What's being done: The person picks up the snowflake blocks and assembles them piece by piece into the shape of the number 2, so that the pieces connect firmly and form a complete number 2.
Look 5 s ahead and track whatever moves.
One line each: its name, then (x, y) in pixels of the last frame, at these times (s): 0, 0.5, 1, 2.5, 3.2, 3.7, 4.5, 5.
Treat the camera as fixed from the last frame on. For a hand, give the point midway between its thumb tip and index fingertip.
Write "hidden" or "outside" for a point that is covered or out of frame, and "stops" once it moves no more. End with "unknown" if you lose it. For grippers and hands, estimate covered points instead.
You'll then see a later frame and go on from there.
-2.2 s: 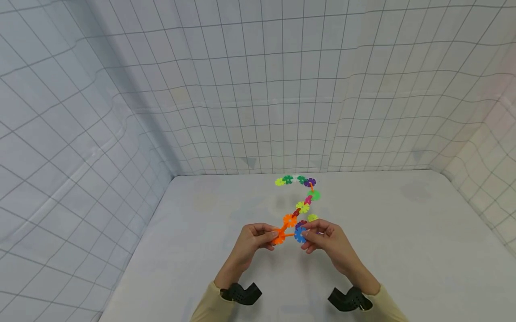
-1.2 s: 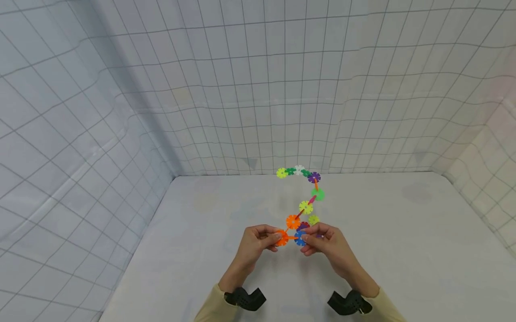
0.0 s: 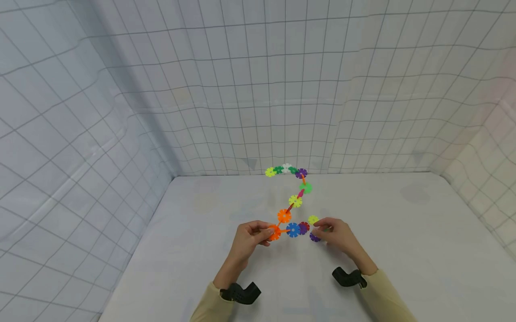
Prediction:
right hand: (306, 230) (308, 242) (307, 234) stops

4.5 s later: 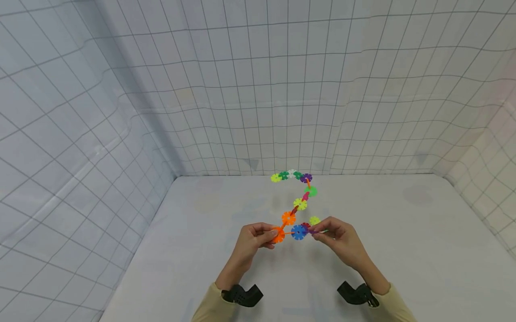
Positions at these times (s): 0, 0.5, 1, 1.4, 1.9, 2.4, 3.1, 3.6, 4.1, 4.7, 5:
multicolored snowflake block chain: (301, 205) (301, 205) (300, 204) (300, 204) (297, 203) (293, 202) (293, 201) (291, 199) (296, 201) stops
blue snowflake block: (298, 233) (298, 233) (297, 232) (297, 232) (293, 231) (290, 230) (289, 228) (289, 227) (292, 229) stops
dark purple snowflake block: (308, 233) (308, 234) (307, 233) (306, 233) (302, 232) (299, 231) (298, 228) (297, 227) (301, 228) stops
green snowflake block: hidden hidden hidden (328, 233) (328, 233) (330, 234) (321, 227) (314, 227) stops
right hand: (305, 235) (304, 237) (304, 237) (304, 235) (320, 231) (321, 235) (313, 225) (306, 225) stops

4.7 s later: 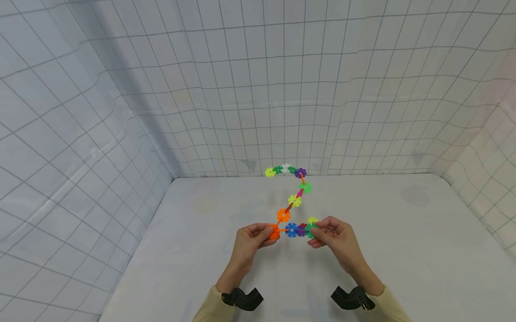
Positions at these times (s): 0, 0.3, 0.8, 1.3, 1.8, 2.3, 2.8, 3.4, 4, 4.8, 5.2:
multicolored snowflake block chain: (295, 201) (295, 201) (294, 200) (292, 199) (287, 197) (285, 198) (286, 200) (287, 199) (288, 201) stops
blue snowflake block: (292, 230) (292, 230) (291, 228) (289, 227) stops
dark purple snowflake block: (302, 230) (301, 230) (300, 228) (299, 227) stops
green snowflake block: (311, 231) (311, 230) (310, 228) (309, 228) (303, 225) stops
left hand: (265, 228) (264, 227) (263, 226) (263, 226) (258, 224) stops
right hand: (304, 230) (304, 229) (304, 225) (303, 226) (314, 222) (306, 223) (313, 228) (310, 228) stops

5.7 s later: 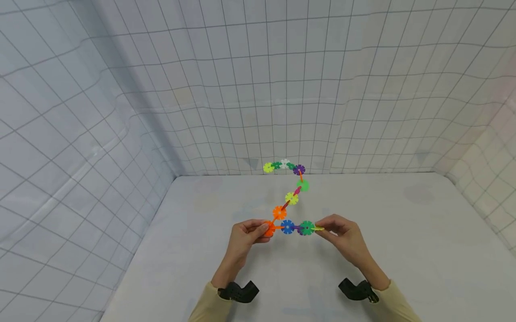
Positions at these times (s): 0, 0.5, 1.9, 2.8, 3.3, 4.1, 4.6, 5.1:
multicolored snowflake block chain: (292, 199) (290, 197) (288, 194) (280, 199) (281, 203) (282, 202) (282, 201) (281, 212)
blue snowflake block: (288, 227) (286, 225) (284, 224) (277, 225) (279, 228) (280, 228) (280, 228) (278, 237)
dark purple snowflake block: (298, 227) (296, 226) (294, 224) (286, 225) (288, 227) (288, 228) (289, 227) (287, 238)
green snowflake block: (307, 228) (306, 226) (303, 225) (296, 226) (296, 227) (298, 229) (298, 228) (296, 239)
yellow snowflake block: (317, 229) (316, 227) (314, 226) (305, 226) (307, 227) (308, 230) (308, 229) (305, 240)
light purple snowflake block: (302, 232) (302, 232) (302, 232) (308, 229) (320, 228) (318, 229) (318, 229) (314, 239)
left hand: (260, 225) (259, 223) (257, 222) (252, 224) (253, 226) (254, 226) (254, 226) (253, 235)

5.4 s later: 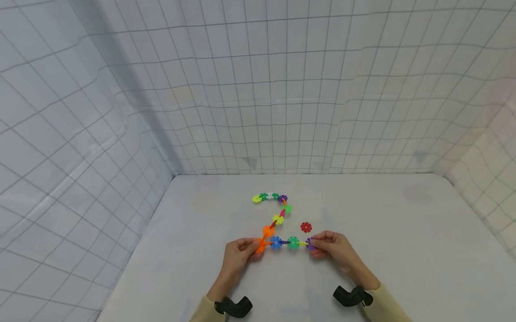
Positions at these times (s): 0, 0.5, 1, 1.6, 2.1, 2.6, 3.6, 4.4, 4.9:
red snowflake block: (306, 227) (306, 227) (306, 227) (306, 227) (306, 227) (306, 227) (320, 242) (320, 247) (319, 247)
left hand: (250, 240) (254, 243) (261, 237) (295, 246) stops
right hand: (304, 241) (304, 244) (305, 243) (304, 243) (303, 244) (304, 227) (312, 243) (311, 248) (310, 250)

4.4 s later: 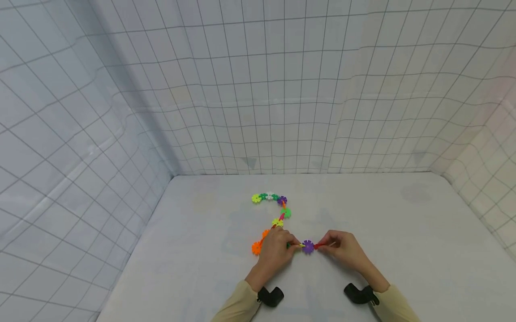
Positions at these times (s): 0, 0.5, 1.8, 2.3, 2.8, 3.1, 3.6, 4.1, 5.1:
left hand: (292, 246) (292, 245) (271, 230) (245, 241) stops

